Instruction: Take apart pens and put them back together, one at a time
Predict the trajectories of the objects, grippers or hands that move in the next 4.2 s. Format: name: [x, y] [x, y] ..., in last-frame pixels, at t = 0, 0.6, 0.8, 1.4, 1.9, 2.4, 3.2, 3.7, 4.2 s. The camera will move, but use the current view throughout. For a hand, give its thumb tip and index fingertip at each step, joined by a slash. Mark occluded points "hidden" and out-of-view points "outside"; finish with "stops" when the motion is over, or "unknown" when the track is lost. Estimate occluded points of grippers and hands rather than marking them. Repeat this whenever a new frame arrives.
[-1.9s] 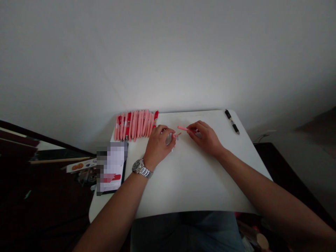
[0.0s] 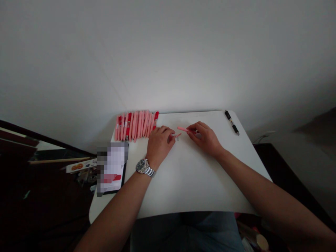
small white click cam: hidden hidden hidden hidden hidden hidden [177, 134] [172, 129] [171, 128]
left hand: [174, 137]/[175, 135] [174, 136]/[176, 133] [173, 133]/[175, 131] [171, 134]/[175, 132] [188, 156]/[188, 150] [189, 154]/[189, 153] [177, 136]/[182, 132] [172, 130]/[172, 128] [172, 129]/[168, 127]

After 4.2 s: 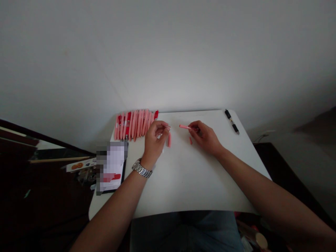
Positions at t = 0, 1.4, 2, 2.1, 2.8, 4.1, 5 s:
pink upper pen barrel: [186, 127] [181, 133] [184, 130] [185, 127] [192, 123] [197, 116] [199, 113]
small white click cam: [170, 127] [174, 132] hidden hidden hidden hidden hidden
left hand: [171, 128]/[167, 126] [174, 133]/[175, 132] [171, 131]/[174, 129] [170, 132]/[173, 129] [166, 135]/[167, 130] [196, 152]/[199, 148] [206, 150]/[205, 148]
right hand: [189, 130]/[189, 128] [186, 135]/[185, 133] [187, 133]/[187, 130] [188, 132]/[188, 129] [191, 128]/[193, 126] [196, 120]/[198, 120] [199, 116]/[200, 117]

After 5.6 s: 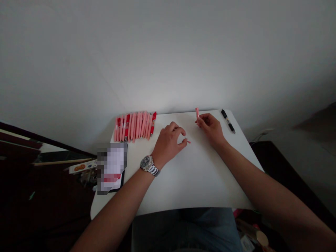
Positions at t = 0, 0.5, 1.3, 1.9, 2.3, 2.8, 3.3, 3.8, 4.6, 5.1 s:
pink upper pen barrel: [197, 115] [197, 115] [197, 116] [196, 116] [196, 116] [195, 119] [192, 121] [185, 130] [181, 132] [181, 132]
small pink click plunger: [188, 141] [188, 141] [188, 141] [188, 140] [188, 139] [174, 128] [170, 127] [170, 127] [175, 130] [175, 130]
left hand: [185, 140]/[186, 136] [176, 138]/[176, 136] [184, 141]/[185, 137] [189, 142]/[189, 141] [189, 140]/[189, 140] [175, 130]/[177, 128] [170, 127]/[171, 125] [171, 127]/[169, 126] [176, 132]/[174, 130] [175, 131]/[175, 130]
right hand: [198, 119]/[198, 119] [198, 119]/[199, 119] [197, 119]/[198, 120] [196, 119]/[197, 120] [196, 120]/[197, 120] [195, 122]/[196, 122] [193, 126]/[194, 124] [188, 133]/[187, 131] [186, 135]/[185, 133] [185, 136]/[184, 134]

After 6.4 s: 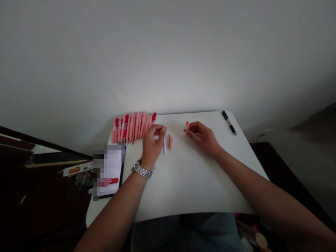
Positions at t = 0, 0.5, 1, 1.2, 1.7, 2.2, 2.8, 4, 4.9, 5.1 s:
white ink refill: [164, 146] [164, 146] [164, 146] [164, 146] [164, 146] [164, 146] hidden hidden [162, 142] [161, 137]
left hand: [166, 129]/[166, 130] [166, 128]/[166, 130] [166, 129]/[166, 130] [166, 129]/[166, 130] [164, 129]/[165, 129] [169, 135]/[169, 132] [170, 140]/[172, 137] [170, 139]/[171, 135] [165, 137]/[161, 139] [162, 137]/[160, 140]
right hand: [187, 132]/[188, 129] [190, 131]/[192, 120] [190, 130]/[192, 122] [191, 128]/[196, 121] [191, 129]/[197, 120] [192, 128]/[191, 117] stops

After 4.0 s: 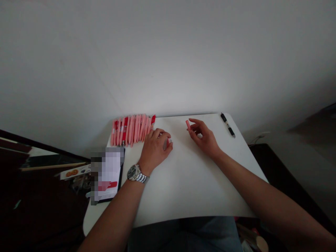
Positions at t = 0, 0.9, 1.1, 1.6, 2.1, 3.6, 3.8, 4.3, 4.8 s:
pink upper pen barrel: [188, 126] [189, 126] [189, 126] [189, 126] [188, 128] [181, 137] stops
white ink refill: hidden [162, 145] [161, 140] [162, 142] [166, 141] [170, 134] [170, 134] [171, 133] [172, 133]
left hand: [170, 142]/[171, 138] [165, 139]/[161, 141] [162, 140]/[160, 142] [162, 138]/[160, 140] [162, 133]/[161, 135] [173, 137]/[172, 134] stops
right hand: [190, 132]/[189, 121] [190, 131]/[189, 121] [190, 132]/[189, 121] [190, 131]/[189, 122] [190, 133]/[188, 124] [184, 141]/[180, 138] stops

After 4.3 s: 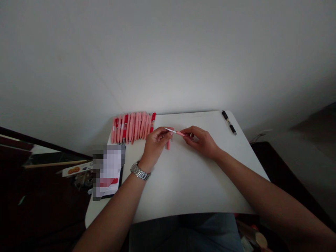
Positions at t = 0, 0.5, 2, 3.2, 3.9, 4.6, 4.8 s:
white ink refill: [171, 130] [173, 130] [176, 125] [172, 131] stops
small metal spring: hidden hidden [169, 135] [165, 128] [165, 128] [169, 129] [169, 129]
left hand: [173, 133]/[174, 131] [173, 133]/[173, 131] [170, 136]/[170, 133] [163, 128]/[162, 125] [164, 128]/[163, 125] [169, 131]/[168, 127] [169, 131]/[168, 127]

